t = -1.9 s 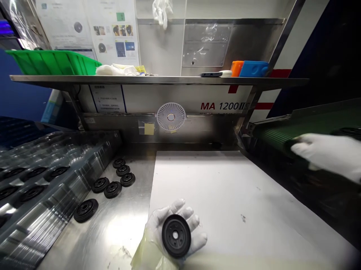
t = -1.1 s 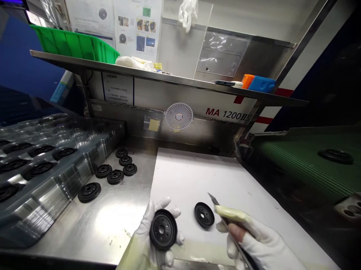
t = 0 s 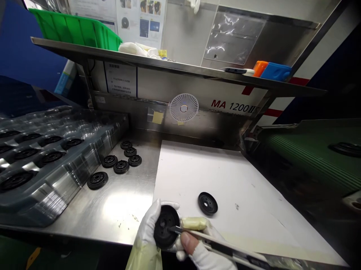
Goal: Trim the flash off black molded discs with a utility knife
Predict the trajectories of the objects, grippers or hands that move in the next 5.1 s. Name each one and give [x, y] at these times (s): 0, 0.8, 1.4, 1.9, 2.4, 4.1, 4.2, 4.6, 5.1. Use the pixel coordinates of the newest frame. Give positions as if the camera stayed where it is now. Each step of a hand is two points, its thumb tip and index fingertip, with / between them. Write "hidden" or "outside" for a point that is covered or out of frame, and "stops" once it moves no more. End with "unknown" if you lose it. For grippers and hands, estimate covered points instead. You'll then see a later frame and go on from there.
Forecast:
black molded disc: [166, 227] [167, 233] [167, 233] [167, 231] [167, 228] [143, 204] [130, 199] [115, 183] [110, 187]
utility knife: hidden [220, 249] [221, 249] [221, 248] [227, 236] hidden [257, 249] [247, 207] [244, 221]
left hand: [163, 199]/[175, 207] [163, 204]/[178, 206] [163, 202]/[180, 212] [163, 201]/[179, 211] [178, 219]/[174, 211] [149, 206]/[151, 193] [136, 204]/[140, 188] [128, 199]/[132, 186] outside/[130, 249]

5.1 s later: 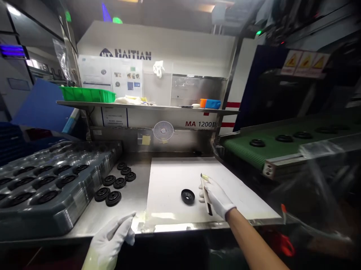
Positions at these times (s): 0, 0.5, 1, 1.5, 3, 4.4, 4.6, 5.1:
black molded disc: [188, 197] [188, 197] [169, 201] [157, 198] [157, 196] [158, 194] [158, 197] [158, 198]
utility knife: [206, 196] [208, 189] [174, 183] [174, 197] [164, 203] [163, 204] [167, 202] [166, 204]
left hand: [133, 218]/[135, 214] [148, 223]/[153, 210] [165, 182]/[171, 182] [158, 180]/[159, 180] [156, 182]/[156, 178] [156, 182]/[156, 177] [159, 183]/[160, 180] [159, 185]/[161, 181]
right hand: [204, 183]/[202, 178] [201, 190]/[203, 195] [172, 190]/[170, 189] [177, 197]/[176, 206] [166, 201]/[165, 208] [166, 203]/[163, 209] [170, 205]/[166, 209] [169, 207]/[165, 209]

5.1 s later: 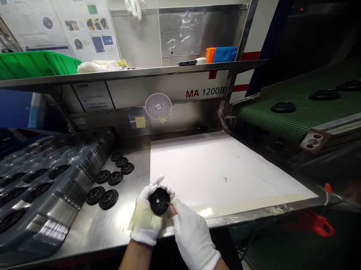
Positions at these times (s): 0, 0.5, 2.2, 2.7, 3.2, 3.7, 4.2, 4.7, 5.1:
black molded disc: [160, 201] [159, 203] [159, 202] [163, 203] [139, 192] [121, 183] stops
black molded disc: [283, 107] [283, 107] hidden hidden [210, 173] [168, 205] [148, 199] [148, 206] [147, 200]
utility knife: [171, 205] [170, 206] hidden hidden [221, 162] [181, 190] [174, 198] [169, 203] [163, 211]
left hand: [158, 184]/[160, 177] [155, 187]/[159, 178] [152, 179]/[158, 175] [156, 178]/[163, 177] [150, 188]/[155, 179] [146, 175]/[151, 169] [149, 183]/[149, 177] [154, 185]/[153, 180] [148, 185]/[148, 177]

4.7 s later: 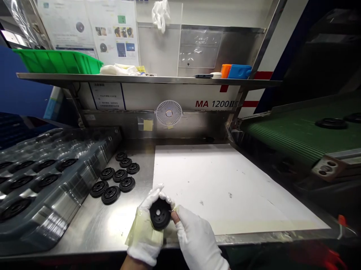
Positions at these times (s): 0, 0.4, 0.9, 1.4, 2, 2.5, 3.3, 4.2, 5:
black molded disc: [160, 214] [158, 207] [157, 206] [157, 207] [157, 209] [158, 212] [159, 207] [158, 208] [158, 212]
utility knife: [173, 212] [167, 220] [165, 217] [167, 217] [172, 214] [171, 216] [167, 218] [162, 220] [169, 217]
left hand: [160, 191]/[159, 185] [154, 190]/[154, 182] [152, 187]/[150, 181] [155, 187]/[155, 181] [155, 187]/[157, 184] [156, 189]/[158, 186] [156, 192]/[160, 182] [154, 190]/[154, 183] [156, 192]/[160, 184]
right hand: [176, 213]/[177, 225] [171, 219]/[170, 230] [170, 219]/[169, 227] [171, 221]/[169, 227] [179, 218]/[174, 223] [175, 221]/[174, 231] [173, 221]/[170, 227] [168, 224]/[166, 229] [174, 223]/[170, 228]

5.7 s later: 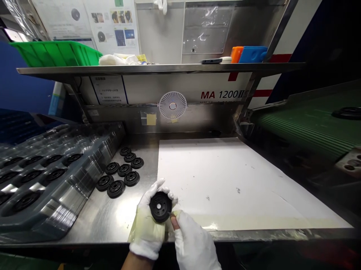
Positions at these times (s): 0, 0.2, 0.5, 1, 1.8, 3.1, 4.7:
black molded disc: [160, 206] [157, 205] [159, 206] [172, 214] [179, 228] [172, 235] [171, 235]
utility knife: [171, 214] [175, 232] [237, 210] [257, 221] [224, 213] [214, 216] [211, 217]
left hand: [158, 187]/[161, 181] [156, 184]/[159, 181] [153, 190]/[160, 178] [167, 197]/[173, 181] [170, 207]/[187, 203] [166, 207]/[191, 246] [162, 205]/[190, 251]
right hand: [175, 221]/[172, 226] [174, 232]/[178, 243] [243, 219]/[231, 197] [276, 210]/[247, 196] [195, 215]/[197, 224] [185, 218]/[191, 241] [184, 219]/[190, 246]

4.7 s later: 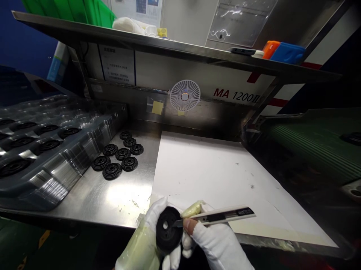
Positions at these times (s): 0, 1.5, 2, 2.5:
black molded disc: [169, 228] [168, 221] [173, 237] [176, 241]
utility knife: [214, 218] [220, 231] [214, 216] [215, 221]
left hand: [162, 196]/[187, 248] [178, 207]/[178, 213] [184, 224]/[186, 230] [186, 228]/[186, 236]
right hand: [186, 215]/[187, 242] [189, 222]/[189, 227] [196, 215]/[195, 235] [196, 228]/[193, 244]

